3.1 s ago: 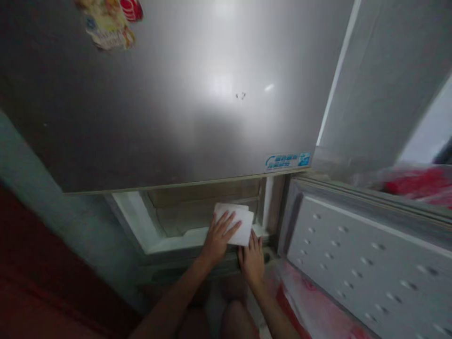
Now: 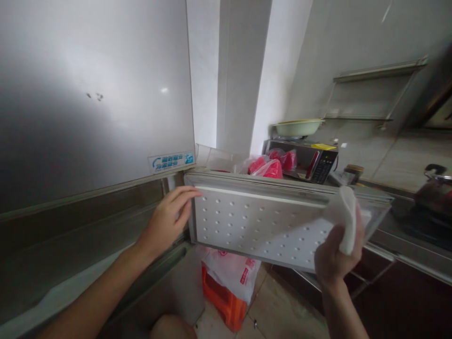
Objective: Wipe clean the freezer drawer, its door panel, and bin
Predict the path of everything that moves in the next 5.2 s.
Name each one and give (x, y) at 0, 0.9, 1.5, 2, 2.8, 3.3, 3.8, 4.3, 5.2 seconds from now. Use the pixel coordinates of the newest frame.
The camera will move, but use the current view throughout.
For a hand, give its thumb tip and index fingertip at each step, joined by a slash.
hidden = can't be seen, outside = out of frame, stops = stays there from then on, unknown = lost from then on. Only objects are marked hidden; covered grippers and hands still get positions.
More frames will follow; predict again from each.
folded white paper towel: hidden (199, 206) (200, 235) (202, 194) (213, 200) (213, 232) (224, 240) (229, 195) (238, 195)
left hand: (190, 204)/(202, 199) (205, 174)/(214, 173) (206, 172)/(214, 173) (206, 170)/(213, 174) (208, 177)/(214, 174) stops

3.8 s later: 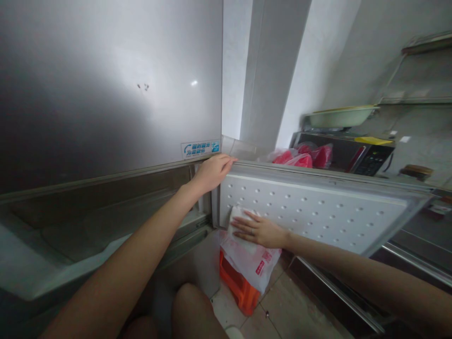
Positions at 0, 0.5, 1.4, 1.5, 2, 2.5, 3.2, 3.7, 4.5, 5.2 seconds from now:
folded white paper towel: (243, 228) (252, 184) (262, 185) (253, 212) (262, 204) (259, 246) (268, 250) (290, 188) (294, 208) (301, 198)
right hand: (246, 238)/(235, 234) (255, 199)/(238, 192) (266, 199)/(251, 190) (260, 222)/(245, 216) (269, 215)/(253, 207) (260, 258)/(248, 253) (271, 258)/(257, 252) (294, 204)/(280, 194) (303, 220)/(287, 211) (309, 212)/(294, 203)

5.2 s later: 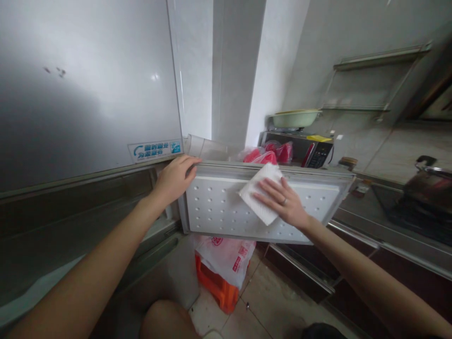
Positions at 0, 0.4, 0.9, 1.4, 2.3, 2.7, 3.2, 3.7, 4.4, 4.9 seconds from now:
folded white paper towel: (263, 193) (260, 252) (271, 227) (290, 194) (301, 198) (291, 255) (300, 228) (326, 223) (352, 183) (302, 249)
right hand: (270, 206)/(257, 198) (263, 261)/(248, 256) (280, 234)/(265, 227) (299, 205)/(288, 197) (307, 209)/(296, 199) (296, 262)/(282, 250) (308, 236)/(297, 224) (328, 219)/(328, 208) (346, 193)/(358, 179) (297, 255)/(305, 244)

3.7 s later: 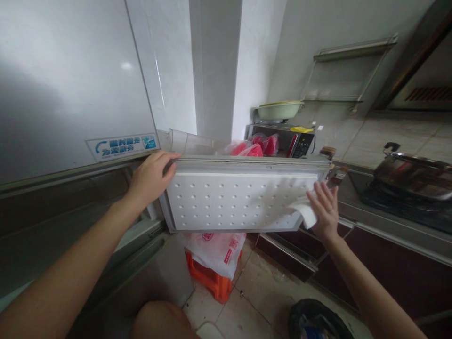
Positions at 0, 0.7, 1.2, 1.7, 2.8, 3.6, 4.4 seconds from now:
folded white paper towel: (306, 210) (328, 170) (287, 237) (306, 215) (293, 182) (297, 179) (183, 189)
left hand: (174, 165)/(182, 158) (175, 165)/(181, 158) (175, 165)/(180, 158) (175, 165)/(180, 158) (175, 165)/(182, 159) (175, 166)/(183, 159) (169, 152)/(178, 152)
right hand: (308, 206)/(307, 196) (323, 181)/(333, 166) (283, 243)/(290, 232) (295, 210)/(315, 206) (281, 194)/(302, 178) (285, 191)/(306, 176) (181, 199)/(169, 182)

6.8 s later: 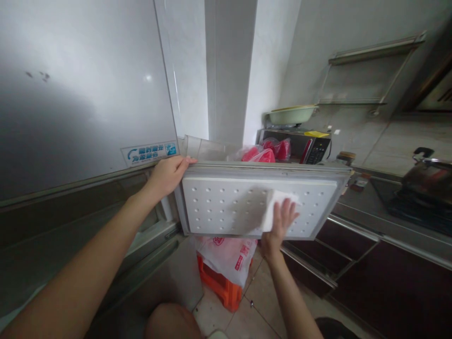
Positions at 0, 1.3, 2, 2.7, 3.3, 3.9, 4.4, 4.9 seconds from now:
folded white paper towel: (278, 210) (322, 222) (193, 233) (325, 232) (185, 237) (262, 245) (324, 246) (263, 242)
right hand: (273, 220)/(277, 204) (311, 230)/(329, 218) (194, 244)/(182, 235) (313, 234)/(332, 228) (184, 247)/(173, 237) (266, 255)/(254, 244) (321, 252)/(335, 243) unknown

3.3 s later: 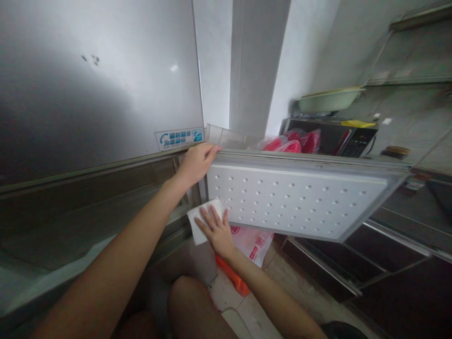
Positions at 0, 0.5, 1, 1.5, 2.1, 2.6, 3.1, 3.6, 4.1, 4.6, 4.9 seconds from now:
folded white paper towel: (206, 220) (281, 239) (356, 250) (284, 236) (213, 223) (249, 226) (224, 220) (202, 215) (268, 221) (354, 224) (238, 209)
right hand: (205, 229)/(195, 219) (285, 249)/(273, 237) (351, 256)/(370, 249) unknown

